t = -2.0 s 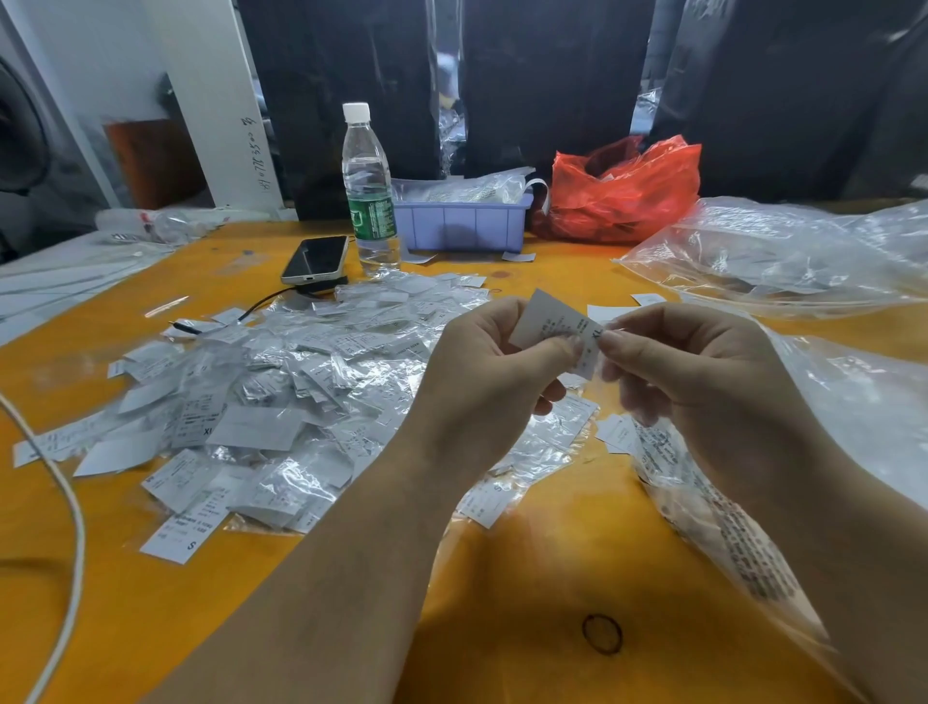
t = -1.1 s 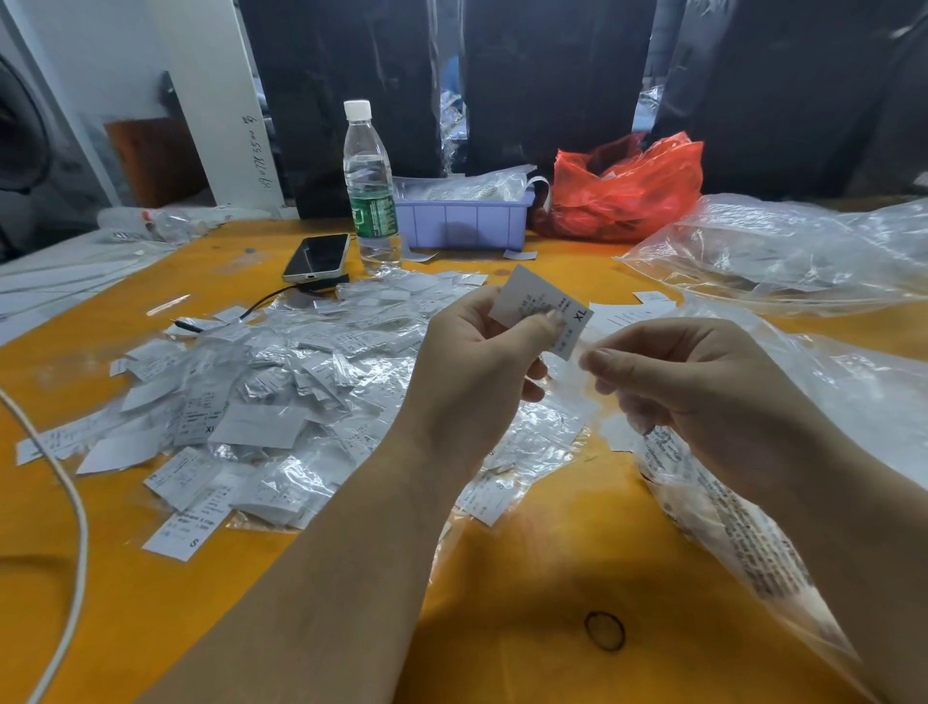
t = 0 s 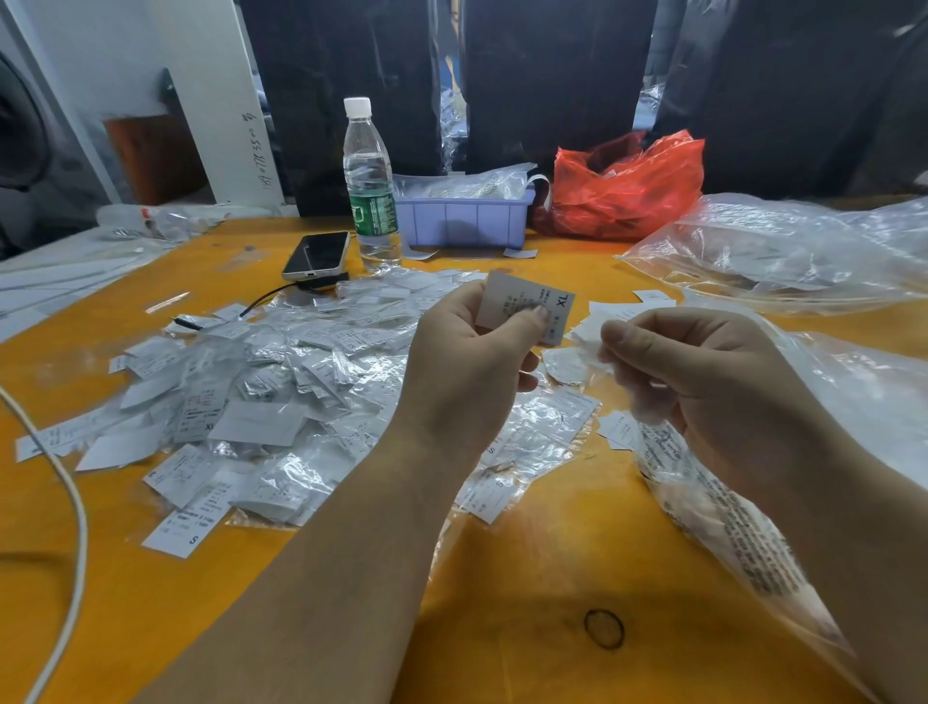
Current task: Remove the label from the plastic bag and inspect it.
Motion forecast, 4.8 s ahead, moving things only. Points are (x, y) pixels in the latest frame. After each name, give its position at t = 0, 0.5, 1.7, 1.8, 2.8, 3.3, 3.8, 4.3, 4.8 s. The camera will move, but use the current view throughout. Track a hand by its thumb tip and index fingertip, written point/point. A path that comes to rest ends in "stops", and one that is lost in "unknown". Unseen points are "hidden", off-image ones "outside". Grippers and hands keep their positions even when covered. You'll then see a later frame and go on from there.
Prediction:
white XL size label: (525, 308) (549, 318) (557, 329) (559, 334) (579, 318) (603, 338) (624, 316) (618, 330) (631, 321)
left hand: (539, 311)/(546, 305) (563, 323)/(573, 319) (573, 345)/(584, 339) (578, 353)/(584, 344) (599, 353)/(586, 342) (581, 349)/(586, 349) (572, 350)/(579, 358) (579, 336)/(573, 350) (577, 338)/(574, 338)
right hand: (611, 334)/(593, 368) (614, 334)/(602, 362) (620, 346)/(603, 370) (618, 355)/(602, 376) (610, 346)/(604, 365) (606, 353)/(591, 363) (624, 333)/(617, 347) (621, 345)/(591, 344) (633, 335)/(616, 332)

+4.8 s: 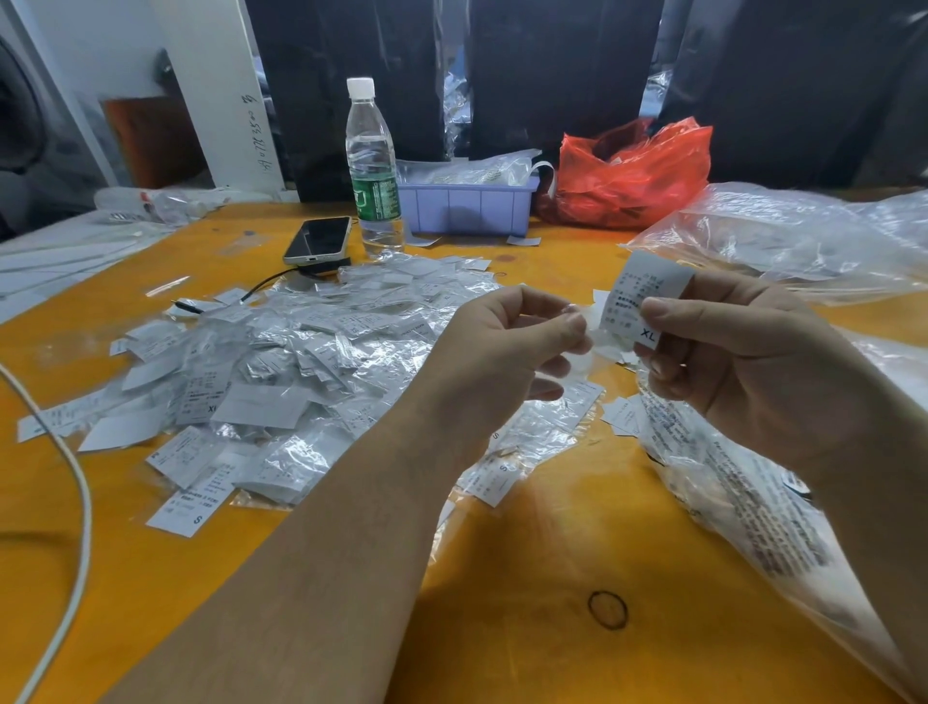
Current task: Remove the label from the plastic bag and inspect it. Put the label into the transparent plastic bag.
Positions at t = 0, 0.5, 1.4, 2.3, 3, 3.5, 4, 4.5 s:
white XL size label: (642, 302) (645, 302) (639, 307) (612, 332) (491, 472) (491, 472) (491, 472) hidden
small clear plastic pouch: (609, 328) (610, 335) (619, 327) (607, 341) (488, 473) hidden hidden hidden
left hand: (584, 322)/(581, 322) (581, 327)/(573, 303) (596, 344)/(587, 317) (593, 346)/(582, 322) (531, 349)/(531, 324) (495, 367)/(503, 338) (533, 360)/(538, 344) (557, 365)/(564, 352)
right hand: (642, 318)/(625, 315) (645, 331)/(620, 313) (628, 320)/(616, 307) (632, 300)/(629, 308) (605, 361)/(587, 361) (636, 401)/(635, 417) (630, 402)/(619, 406) (599, 404)/(605, 414)

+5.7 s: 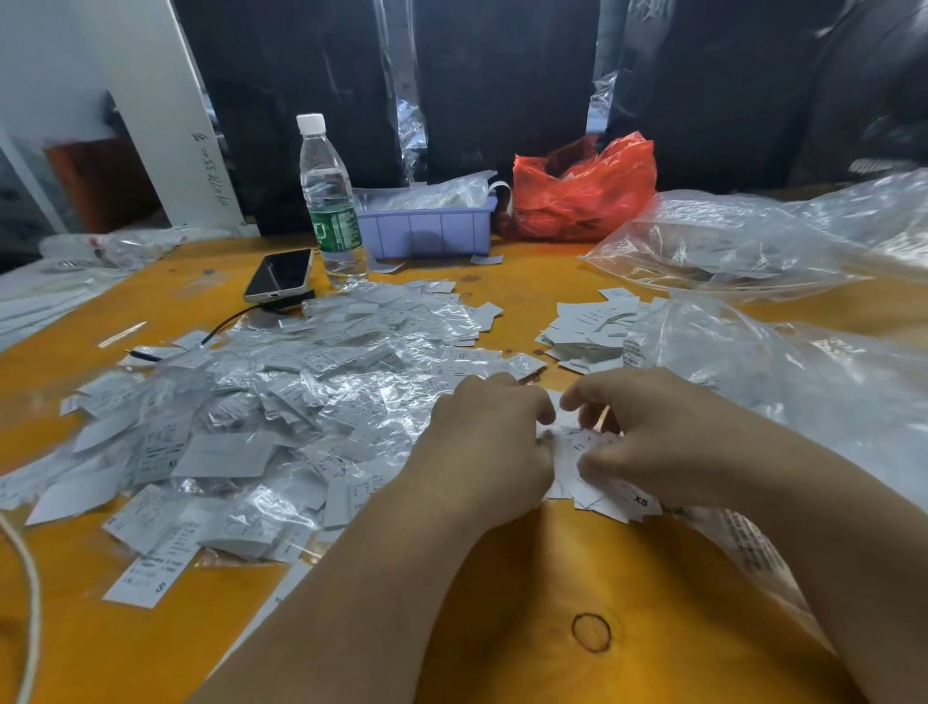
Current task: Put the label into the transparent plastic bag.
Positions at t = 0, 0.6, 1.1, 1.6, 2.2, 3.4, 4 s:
white M size label: (573, 443) (573, 400) (553, 361) (555, 370) (604, 412) (564, 377) (531, 385)
small clear plastic pouch: hidden hidden hidden hidden hidden (657, 370) (553, 362)
large clear bag with printed warning: (795, 435) (795, 435) (795, 435) (795, 435) (887, 482) (855, 529) (782, 442)
left hand: (551, 426)/(558, 408) (546, 391)/(540, 420) (561, 347)/(579, 354) (561, 390)/(563, 402) (629, 431)/(600, 449) (570, 374)/(582, 368) (509, 364)/(542, 373)
right hand: (580, 456)/(549, 400) (568, 386)/(560, 369) (575, 356)/(589, 364) (629, 382)/(575, 381) (692, 450)/(692, 455) (642, 367)/(632, 335) (557, 360)/(554, 302)

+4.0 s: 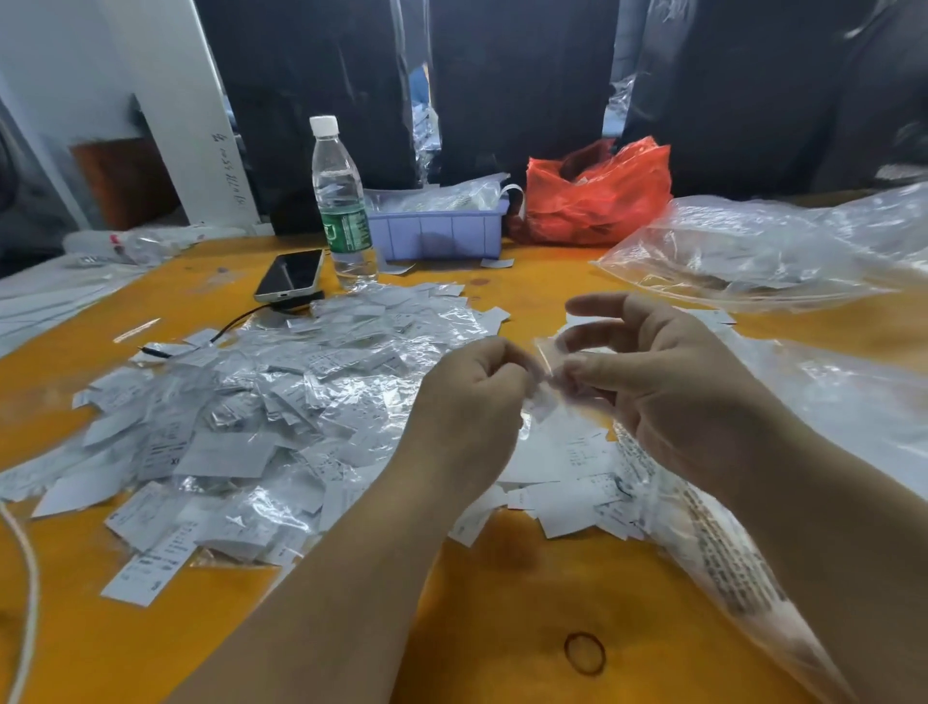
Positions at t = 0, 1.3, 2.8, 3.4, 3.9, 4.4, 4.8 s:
white M size label: (534, 395) hidden hidden (481, 332) (506, 356) (480, 328) (466, 333)
small clear plastic pouch: (557, 372) (534, 372) (550, 391) (559, 385) (575, 405) (569, 381) (556, 383)
left hand: (512, 373)/(545, 383) (514, 337)/(526, 357) (536, 372)/(540, 387) (483, 318)/(487, 292) (520, 355)/(517, 297) (491, 322)/(482, 310) (478, 344)/(501, 320)
right hand: (560, 371)/(559, 311) (529, 390)/(532, 405) (547, 398)/(527, 382) (543, 388)/(553, 401) (542, 407)/(534, 409) (548, 396)/(566, 386) (555, 390)/(547, 386)

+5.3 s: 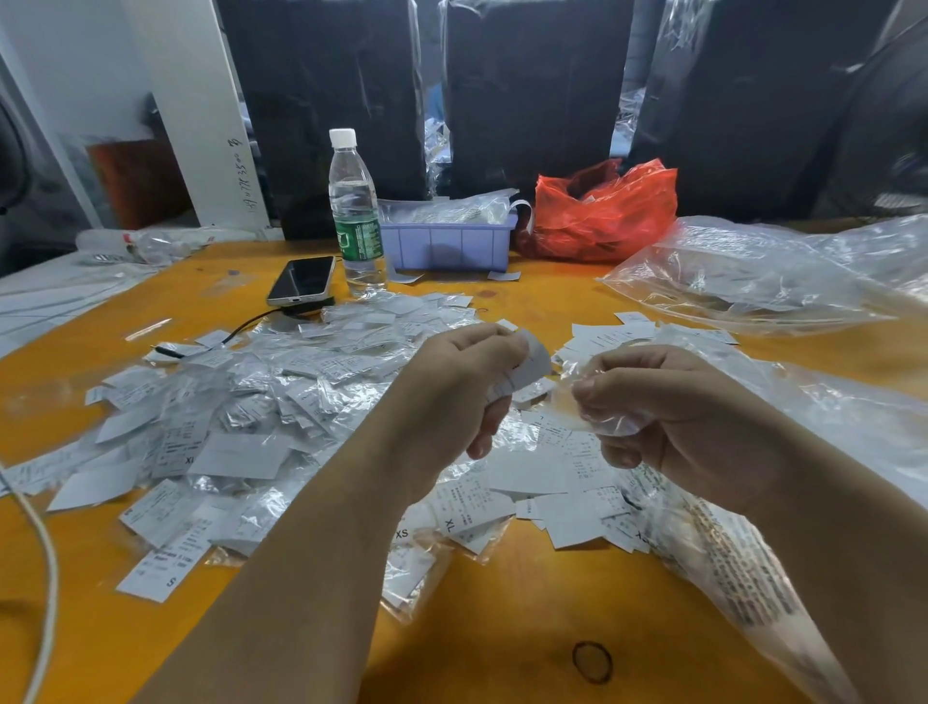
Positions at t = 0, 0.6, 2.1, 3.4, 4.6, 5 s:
white M size label: (519, 363) (528, 394) (522, 397) (547, 383) (573, 392) (590, 394)
small clear plastic pouch: (597, 406) (609, 428) (614, 426) (599, 419) (582, 399) (593, 397)
left hand: (519, 343)/(537, 373) (543, 400)/(524, 415) (556, 393)/(565, 400) (536, 374)/(543, 379) (541, 345)/(539, 366) (549, 351)/(563, 364)
right hand: (575, 415)/(598, 421) (578, 426)/(594, 446) (572, 428)/(584, 450) (575, 414)/(565, 431) (550, 389)/(555, 403) (571, 389)/(556, 407)

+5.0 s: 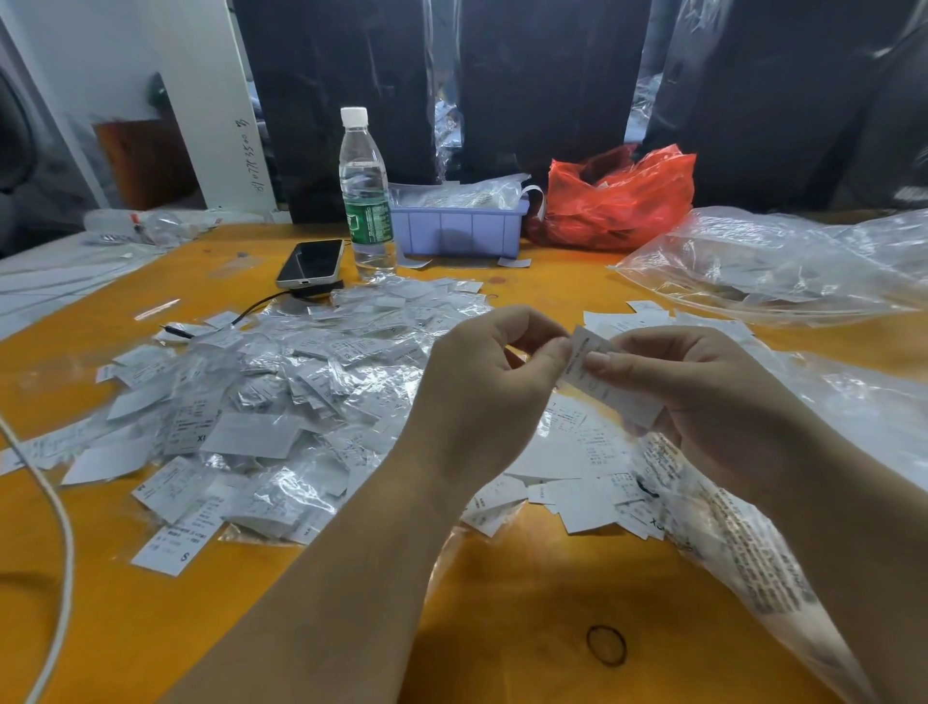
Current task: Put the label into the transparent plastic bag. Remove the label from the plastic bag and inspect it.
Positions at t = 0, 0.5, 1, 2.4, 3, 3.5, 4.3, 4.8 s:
white M size label: (609, 377) (538, 375) hidden hidden hidden hidden hidden hidden
small clear plastic pouch: (612, 380) (541, 377) hidden hidden hidden hidden hidden hidden
white printed label: hidden hidden hidden (552, 370) (588, 411) (608, 429) (612, 430) (567, 381)
large clear bag with printed warning: (803, 483) (803, 483) (803, 483) (803, 483) (896, 510) (882, 516) (853, 521) (784, 521)
left hand: (568, 333)/(582, 347) (500, 341)/(509, 338) (502, 353)/(502, 342) (543, 363)/(555, 346) (573, 392)/(597, 359) (600, 412)/(629, 386) (600, 412)/(632, 392) (556, 367)/(572, 320)
right hand: (591, 371)/(573, 390) (593, 378)/(570, 382) (545, 473)/(538, 441) (584, 384)/(575, 372) (761, 451)/(707, 457) (694, 468)/(685, 482) (741, 475)/(691, 477) (687, 362)/(638, 337)

